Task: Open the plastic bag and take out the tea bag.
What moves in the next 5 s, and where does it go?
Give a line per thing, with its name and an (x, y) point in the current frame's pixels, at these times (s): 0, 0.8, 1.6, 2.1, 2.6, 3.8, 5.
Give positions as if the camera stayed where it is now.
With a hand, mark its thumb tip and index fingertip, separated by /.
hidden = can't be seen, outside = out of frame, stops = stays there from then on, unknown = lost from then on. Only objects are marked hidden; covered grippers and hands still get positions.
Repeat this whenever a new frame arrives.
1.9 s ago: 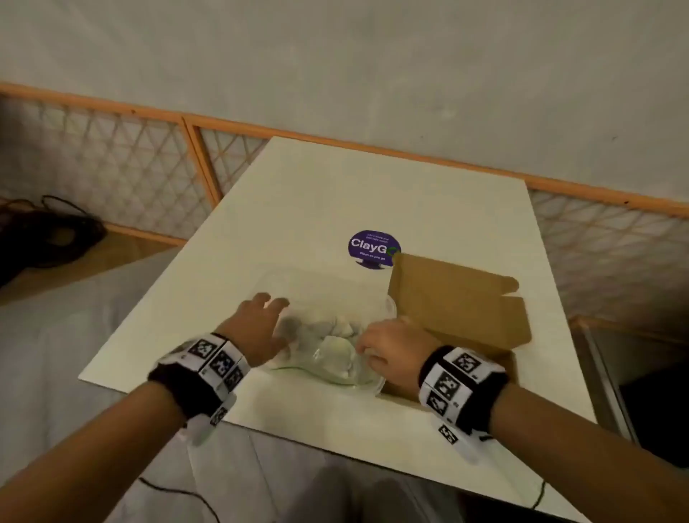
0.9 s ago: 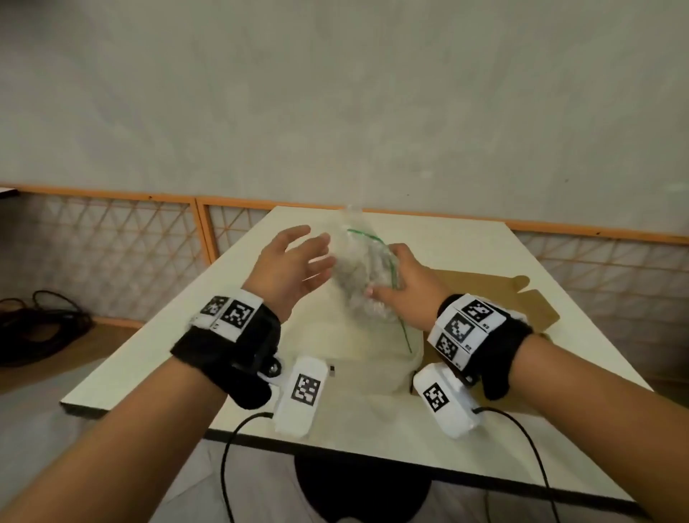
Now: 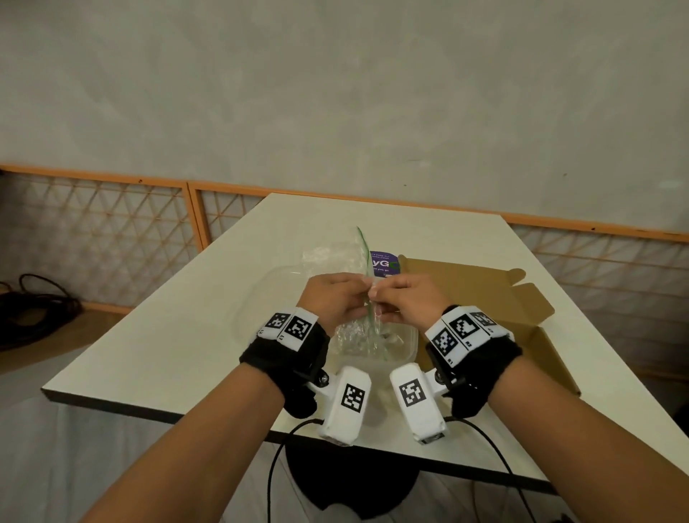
clear zip plastic bag: (361, 302) (359, 304) (360, 294) (370, 281) (376, 295) (356, 291) (373, 284)
left hand: (368, 284)/(372, 283) (343, 275)/(344, 279) (330, 257)/(330, 271) (341, 258)/(338, 252) (334, 266)/(353, 271) (316, 272)/(335, 271) (355, 273)/(358, 272)
right hand: (368, 294)/(369, 295) (401, 285)/(379, 283) (396, 282)/(380, 259) (394, 283)/(390, 271) (403, 275)/(390, 275) (390, 287)/(373, 288) (400, 243)/(381, 267)

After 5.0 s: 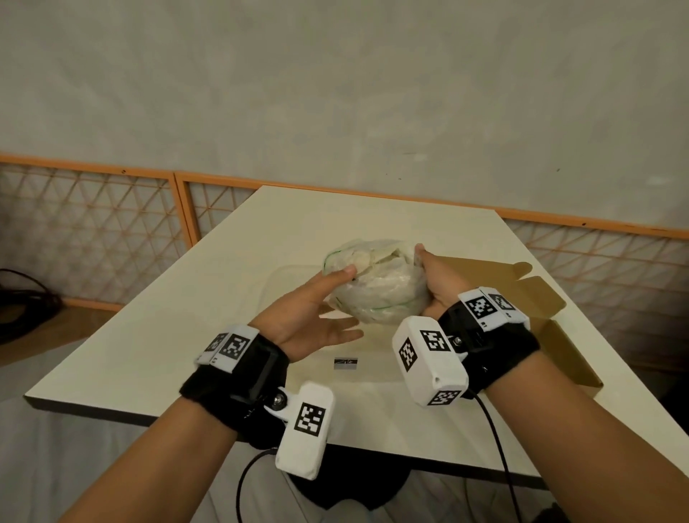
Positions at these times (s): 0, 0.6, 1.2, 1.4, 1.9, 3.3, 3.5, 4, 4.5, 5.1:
clear zip plastic bag: (377, 283) (367, 272) (365, 274) (368, 284) (380, 279) (370, 324) (384, 321) stops
bunch of tea bags: hidden hidden hidden hidden hidden (373, 292) (385, 282) (374, 276) (341, 278) (377, 271)
left hand: (361, 272)/(362, 271) (328, 270)/(333, 269) (327, 254)/(337, 270) (329, 256)/(340, 274) (333, 254)/(350, 264) (337, 319)/(352, 295) (344, 290)/(343, 261) (376, 277)/(382, 265) (349, 258)/(356, 264) (404, 237)/(413, 257)
right hand: (404, 241)/(384, 265) (414, 252)/(401, 276) (395, 289)/(392, 287) (392, 306)/(388, 296) (415, 277)/(403, 273) (396, 281)/(397, 277) (403, 265)/(406, 265) (399, 258)/(394, 256) (404, 334)/(412, 339) (404, 246)/(385, 241)

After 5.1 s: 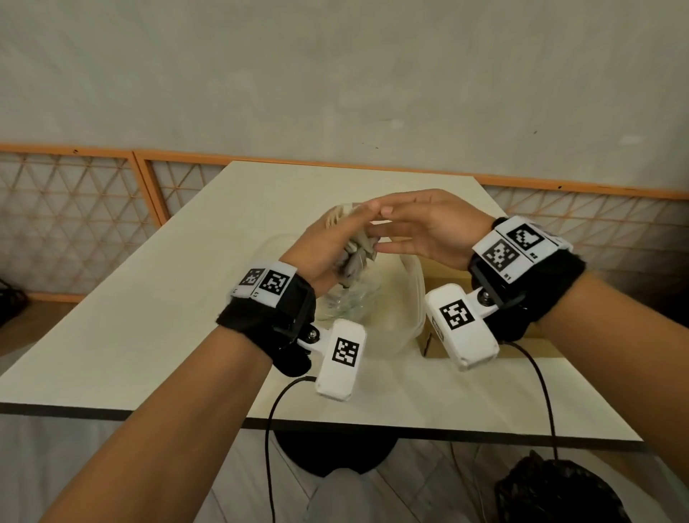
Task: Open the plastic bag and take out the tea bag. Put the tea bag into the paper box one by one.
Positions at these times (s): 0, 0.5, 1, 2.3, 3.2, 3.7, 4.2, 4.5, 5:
bunch of tea bags: (353, 243) (331, 230) (311, 264) (365, 353) (357, 347) (365, 336) (368, 342) (376, 342) (376, 341)
pale green tea bag: hidden hidden hidden hidden (397, 385) (399, 368) (422, 319) (416, 316) (434, 321)
left hand: (379, 205)/(390, 227) (347, 205)/(343, 205) (319, 233)/(315, 235) (379, 345)/(380, 330) (382, 335)/(377, 334) (387, 318)/(393, 324) (385, 317)/(384, 314) (405, 320)/(401, 317) (406, 335)/(402, 320)
right hand: (379, 215)/(360, 210) (349, 272)/(345, 240) (443, 309)/(434, 297) (378, 355)/(388, 336) (403, 325)/(400, 322) (398, 368)/(392, 328) (421, 319)/(418, 307) (414, 313)/(415, 312) (433, 302)/(431, 303)

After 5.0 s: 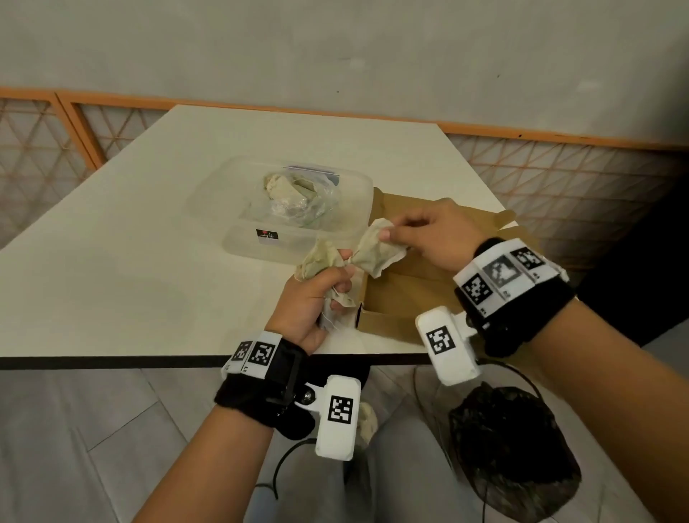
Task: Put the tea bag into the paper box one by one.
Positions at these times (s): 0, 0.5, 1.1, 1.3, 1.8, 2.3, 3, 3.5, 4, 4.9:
bunch of tea bags: (324, 276) (323, 277) (323, 275) (323, 274) (332, 286) (332, 285) (327, 286) stops
pale green tea bag: (377, 248) (407, 268) (396, 266) (390, 263) (387, 265) (387, 265) (387, 265) (387, 265) hidden hidden
pale green tea bag: hidden hidden hidden hidden hidden (345, 264) (411, 235) (390, 278) (388, 266) (386, 278)
left hand: (354, 269)/(350, 253) (347, 260)/(346, 251) (347, 259)/(346, 252) (347, 260)/(347, 253) (344, 263)/(352, 273) (362, 270)/(368, 259) (343, 257)/(346, 255) (345, 259)/(346, 257) (329, 248)/(345, 255) (334, 249)/(354, 247)
right hand: (379, 234)/(378, 235) (397, 257)/(397, 257) (392, 252)/(391, 246) (387, 249)/(385, 243) (336, 240)/(337, 223) (337, 259)/(341, 252) (405, 234)/(407, 237) (388, 265)/(391, 265) (403, 248)/(398, 247) (365, 251)/(357, 249)

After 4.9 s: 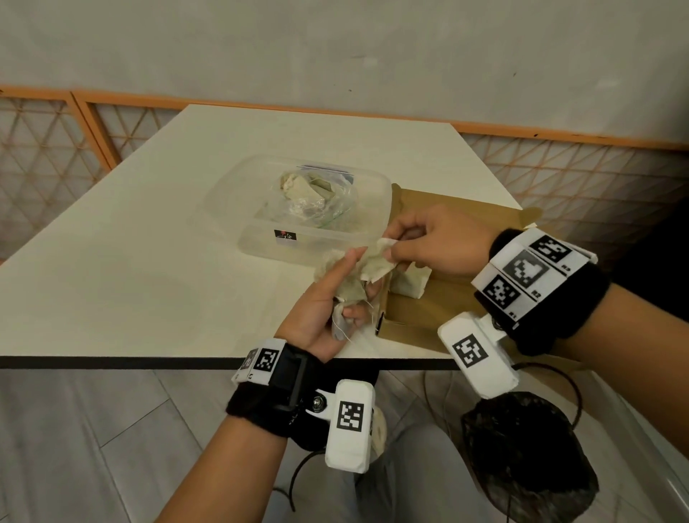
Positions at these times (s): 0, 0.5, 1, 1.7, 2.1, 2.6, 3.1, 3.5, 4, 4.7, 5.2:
bunch of tea bags: (344, 289) (341, 292) (340, 288) (339, 288) (335, 289) (348, 298) (347, 290) (339, 285) (330, 281) (331, 281) (345, 290)
pale green tea bag: (376, 261) (375, 255) (428, 263) (410, 274) (404, 281) (404, 281) (404, 281) (404, 281) (404, 281) (404, 281) hidden
pale green tea bag: hidden hidden hidden hidden (326, 273) (346, 281) (380, 238) (428, 259) (415, 290) (410, 286) (410, 286)
white tea bag with dark leaves: hidden hidden hidden hidden hidden hidden (351, 258) (348, 251) (332, 247) (336, 248) (358, 256)
left hand: (355, 250)/(374, 249) (357, 257)/(366, 255) (355, 260)/(358, 257) (355, 259)/(358, 257) (325, 248)/(352, 256) (336, 236)/(380, 262) (333, 248)/(381, 271) (331, 253)/(357, 268) (317, 252)/(344, 262) (319, 252)/(347, 262) (342, 250)/(369, 256)
right hand: (386, 253)/(378, 250) (374, 256)/(370, 252) (426, 259)/(424, 262) (419, 243)/(422, 242) (409, 281)/(397, 276) (347, 268)/(355, 263) (401, 224)/(401, 222) (439, 244)/(438, 245) (417, 278)/(417, 275) (435, 301)/(429, 305) (350, 261)/(350, 248)

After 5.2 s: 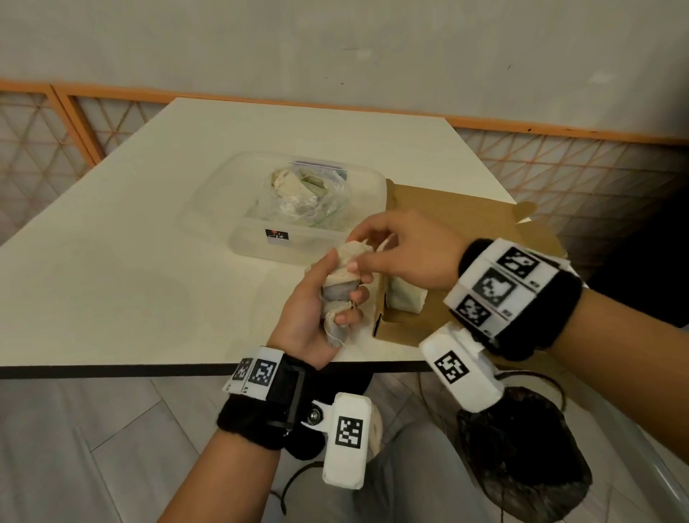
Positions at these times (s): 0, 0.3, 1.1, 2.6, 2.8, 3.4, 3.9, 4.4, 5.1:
bunch of tea bags: (340, 291) (334, 301) (338, 302) (328, 289) stops
white tea bag with dark leaves: (353, 257) (383, 232) (349, 271) (365, 258) (366, 265) (370, 259) (372, 255) (371, 259) (432, 238)
left hand: (337, 250)/(364, 255) (344, 265)/(359, 262) (332, 243)/(372, 263) (363, 265)/(355, 262) (363, 265)/(358, 261) (358, 260)/(354, 259) (362, 260)/(368, 250) (355, 261)/(362, 255) (357, 262)/(356, 252)
right hand: (345, 262)/(344, 248) (382, 215)/(383, 213) (351, 267)/(350, 269) (347, 264)/(354, 248) (368, 245)/(350, 241) (363, 256)/(370, 241) (374, 267)/(384, 251) (368, 255)/(372, 243) (432, 229)/(432, 222)

